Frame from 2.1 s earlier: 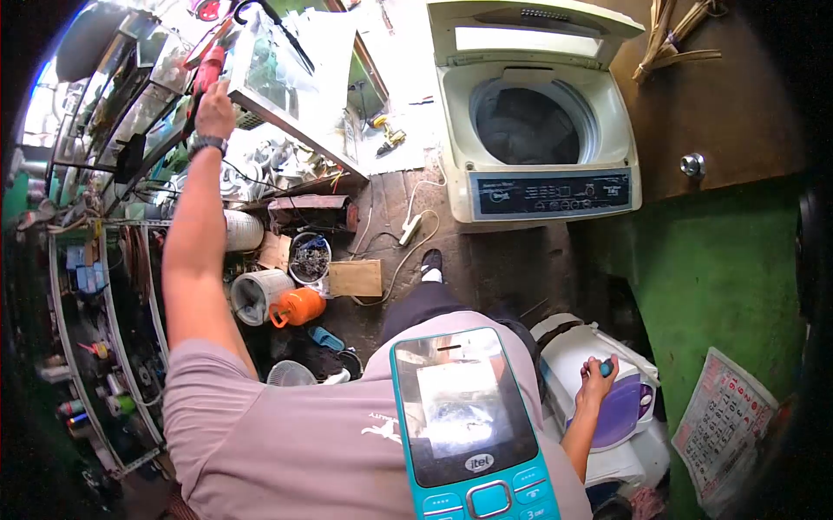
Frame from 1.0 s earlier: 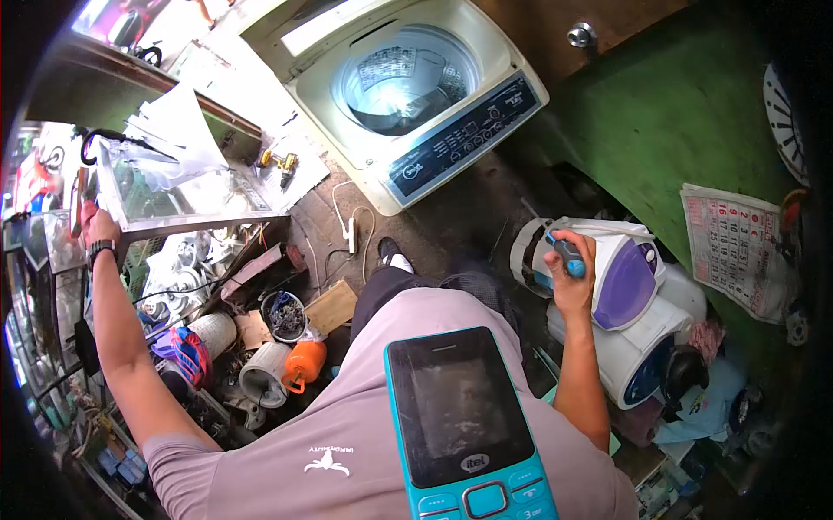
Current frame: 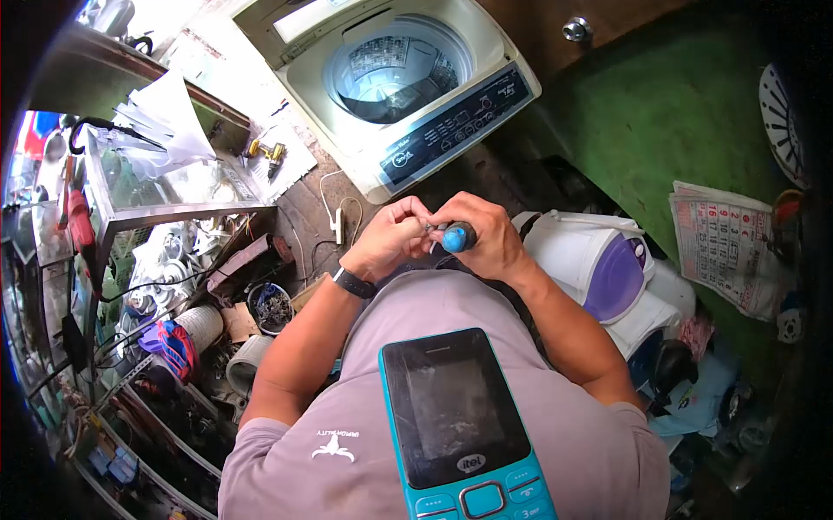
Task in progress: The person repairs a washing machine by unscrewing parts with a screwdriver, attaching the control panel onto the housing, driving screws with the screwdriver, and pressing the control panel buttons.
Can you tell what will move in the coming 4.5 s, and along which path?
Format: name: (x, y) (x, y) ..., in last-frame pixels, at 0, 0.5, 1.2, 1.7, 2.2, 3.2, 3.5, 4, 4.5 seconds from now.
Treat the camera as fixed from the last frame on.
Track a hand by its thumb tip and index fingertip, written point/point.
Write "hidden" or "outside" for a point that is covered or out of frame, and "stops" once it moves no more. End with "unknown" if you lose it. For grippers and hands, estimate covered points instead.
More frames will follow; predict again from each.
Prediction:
blue and gray screwdriver: (454, 237) (546, 176) (661, 122) (728, 108) (712, 122) (675, 34) (608, 5) outside outside
left hand: (425, 222)/(425, 218) (528, 192)/(524, 176) (537, 112)/(535, 114) (527, 98)/(529, 98) (519, 94)/(519, 94) (499, 63)/(497, 57) (513, 62)/(513, 51) (514, 57)/(515, 51) (507, 57)/(506, 51)
right hand: (441, 238)/(437, 218) (533, 185)/(542, 170) (631, 116)/(639, 95) (734, 140)/(741, 120) (704, 132)/(703, 111) (714, 48)/(684, 14) outside outside outside

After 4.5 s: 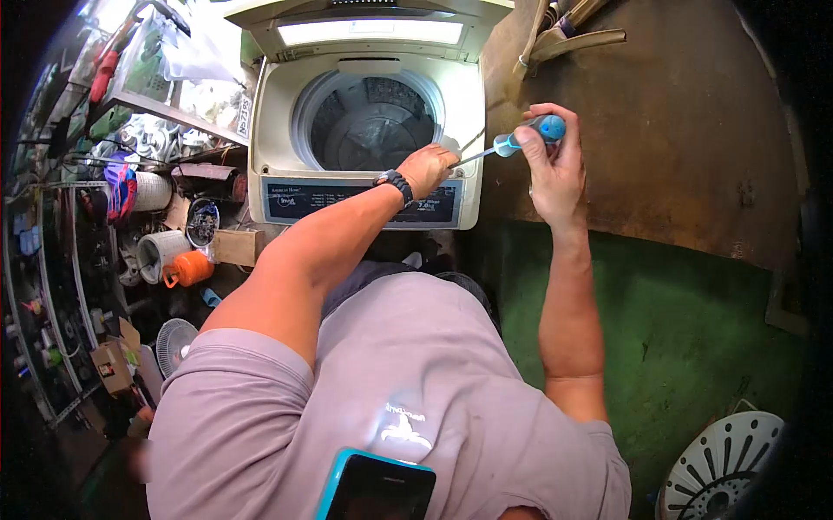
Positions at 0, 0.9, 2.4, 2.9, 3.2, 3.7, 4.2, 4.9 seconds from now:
blue and gray screwdriver: (514, 140) (511, 165) (500, 135) (503, 143) (500, 147) (506, 149) (502, 153) (498, 150)
left hand: (450, 172)/(454, 165) (451, 173)/(463, 165) (491, 167)/(483, 163) (492, 160)/(489, 160) (488, 158)/(490, 161) (489, 159)/(495, 158) (490, 167)/(494, 164) (488, 165)/(487, 165)
right hand: (525, 129)/(539, 112) (507, 166)/(531, 140) (488, 126)/(511, 90) (498, 138)/(507, 114) (493, 129)/(511, 112) (522, 146)/(527, 127) (515, 156)/(516, 129) (502, 142)/(510, 129)

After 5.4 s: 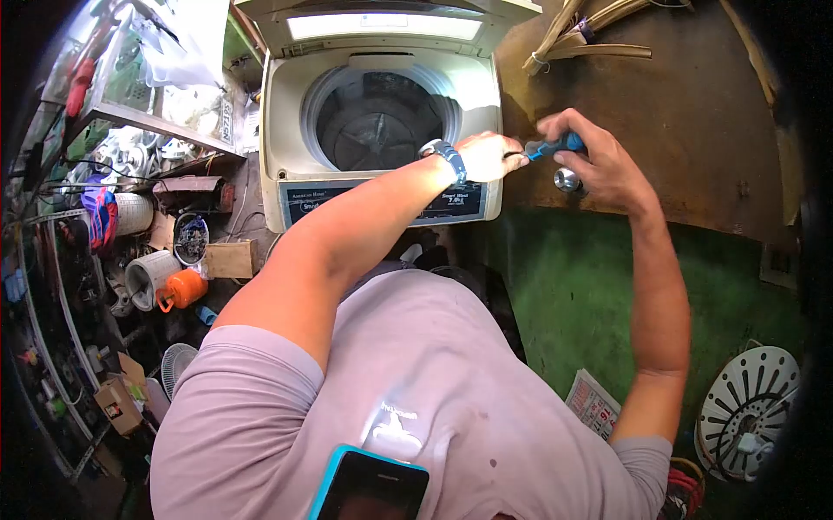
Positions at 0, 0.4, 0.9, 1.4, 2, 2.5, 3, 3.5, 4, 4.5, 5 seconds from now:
blue and gray screwdriver: (539, 148) (541, 147) (555, 159) (465, 185) (247, 206) (212, 213) (210, 179) (198, 169) (209, 171) (241, 152) (234, 154)
left hand: (520, 156)/(516, 154) (408, 166)/(413, 160) (423, 211)/(428, 219) (353, 202)/(358, 201) (268, 219)/(277, 208) (257, 222)/(271, 213) (268, 191)/(277, 184) (264, 175)/(281, 170) (265, 176)/(282, 169) (259, 170)/(268, 165) (244, 166)/(258, 160)
right hand: (555, 148)/(558, 127) (557, 140)/(566, 120) (571, 144)/(593, 127) (502, 182)/(549, 110) (262, 216)/(272, 163) (227, 224)/(218, 186) (222, 186)/(214, 135) (213, 174)/(192, 138) (222, 181)/(207, 149) (217, 167)/(208, 128) (203, 163)/(203, 142)

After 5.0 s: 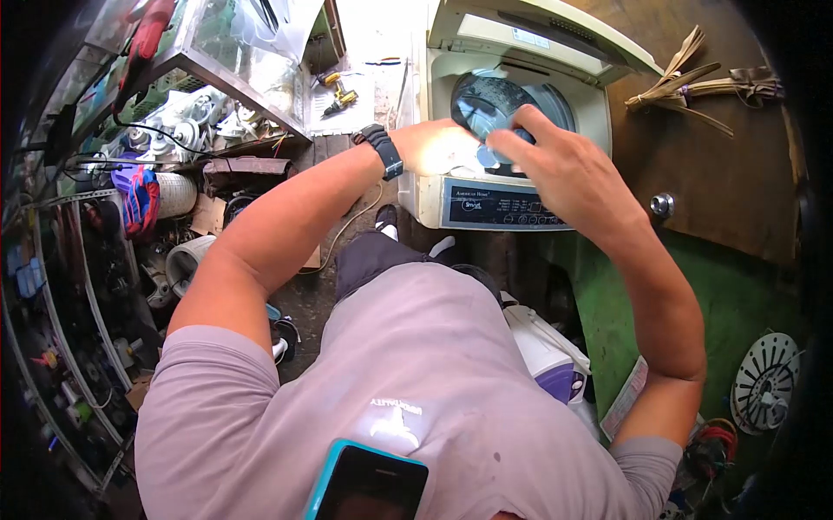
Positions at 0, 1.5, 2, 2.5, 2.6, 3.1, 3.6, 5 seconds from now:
blue and gray screwdriver: (493, 153) (480, 156) (497, 176) (497, 154) (487, 144) (468, 135) (476, 144) (468, 144)
left hand: (462, 162)/(477, 159) (457, 167)/(475, 170) (459, 174)/(469, 156) (152, 45)/(169, 20) (155, 34)/(175, 12) (182, 11)/(185, 8) (183, 10)/(185, 10) (168, 24)/(169, 23)
right hand: (510, 163)/(514, 141) (495, 157)/(496, 128) (511, 175)/(508, 146) (512, 161)/(504, 129) (501, 149)/(496, 115) (483, 153)/(475, 115) (500, 166)/(487, 122) (494, 167)/(478, 118)

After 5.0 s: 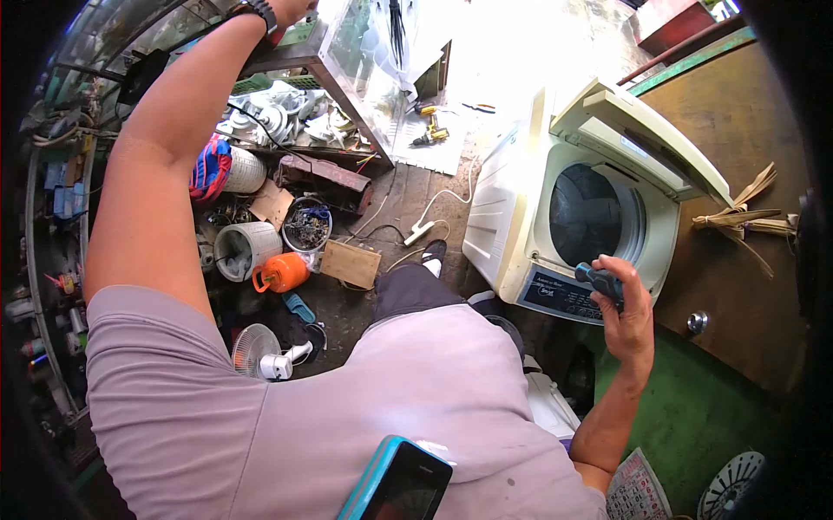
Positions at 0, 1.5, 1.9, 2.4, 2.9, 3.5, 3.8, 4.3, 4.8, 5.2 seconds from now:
blue and gray screwdriver: (587, 273) (613, 319) (553, 363) (563, 358) (581, 353) (493, 290) (493, 284) (487, 281) stops
left hand: (303, 13)/(303, 12) (567, 327)/(577, 328) (551, 330)/(568, 326) (573, 339)/(579, 341) (586, 335)/(591, 333) (519, 290)/(499, 296) (516, 290)/(495, 292) (512, 284)/(492, 286) (506, 279)/(491, 275) (512, 285)/(495, 284)
right hand: (597, 295)/(604, 260) (620, 331)/(641, 312) (563, 385)/(563, 382) (573, 358)/(574, 354) (597, 344)/(599, 340) (557, 261)/(553, 259) (541, 250)/(538, 249) (530, 251)/(529, 245) stops

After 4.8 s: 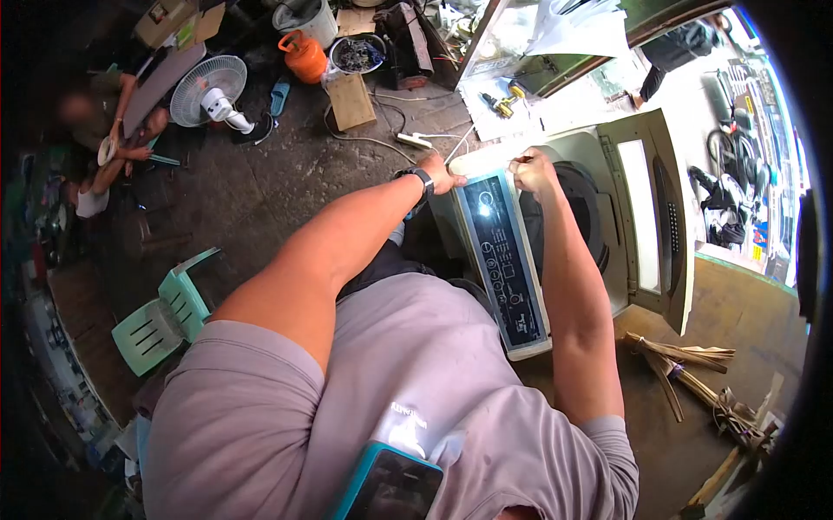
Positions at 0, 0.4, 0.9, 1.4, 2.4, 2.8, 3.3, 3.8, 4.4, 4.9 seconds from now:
blue and gray screwdriver: (448, 160) (449, 158) (449, 160) (449, 163) (449, 160) (492, 228) (524, 304) (512, 182) stops
left hand: (460, 179)/(450, 170) (462, 182)/(447, 174) (463, 183)/(450, 175) (464, 184)/(453, 174) (462, 181)/(445, 175) (501, 227)/(500, 240) (539, 308)/(537, 315) (516, 190)/(508, 192) unknown
right hand: (508, 164)/(515, 161) (505, 166)/(510, 165) (507, 164)/(514, 165) (509, 165)/(521, 164) (509, 170)/(512, 170) (500, 250)/(507, 248) (541, 327)/(543, 324) (554, 336)/(558, 335) stops

